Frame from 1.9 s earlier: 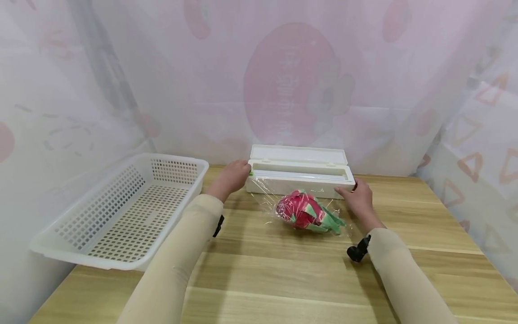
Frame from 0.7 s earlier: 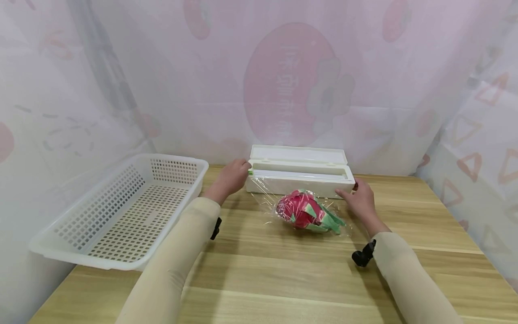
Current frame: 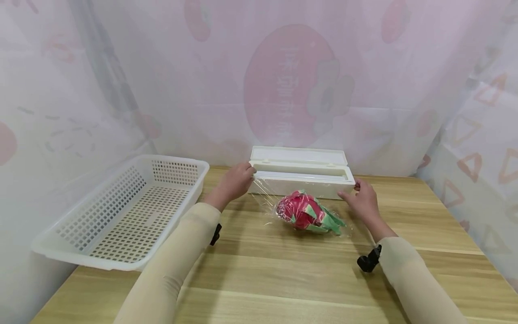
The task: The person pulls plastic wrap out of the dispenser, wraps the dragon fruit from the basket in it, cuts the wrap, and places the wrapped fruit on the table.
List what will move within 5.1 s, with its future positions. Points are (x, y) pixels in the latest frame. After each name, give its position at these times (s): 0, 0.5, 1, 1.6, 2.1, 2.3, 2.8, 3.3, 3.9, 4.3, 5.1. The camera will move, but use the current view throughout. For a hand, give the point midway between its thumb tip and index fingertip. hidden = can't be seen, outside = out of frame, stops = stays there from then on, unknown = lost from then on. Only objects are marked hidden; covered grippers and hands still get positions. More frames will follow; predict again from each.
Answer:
left hand: (247, 175) (249, 177) (250, 178) (252, 179) (254, 179) (254, 179) (252, 176) (252, 176) (252, 178) (251, 181) (251, 193)
right hand: (338, 187) (340, 189) (338, 185) (328, 187) (323, 192) (321, 193) (322, 195) (325, 194) (334, 194) (336, 197) (335, 211)

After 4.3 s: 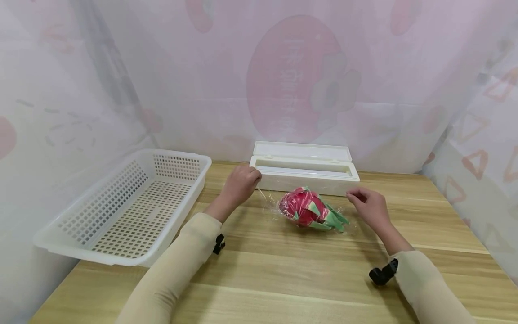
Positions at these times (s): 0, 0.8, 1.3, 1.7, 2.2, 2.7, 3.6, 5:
clear plastic wrap sheet: (307, 202) (308, 206) (307, 208) (308, 208) (309, 208) (309, 209) (307, 208) (304, 215)
left hand: (253, 177) (253, 189) (256, 198) (258, 197) (275, 201) (280, 205) (277, 205) (272, 200)
right hand: (340, 194) (339, 208) (336, 214) (340, 209) (339, 199) (323, 215) (321, 215) (321, 210)

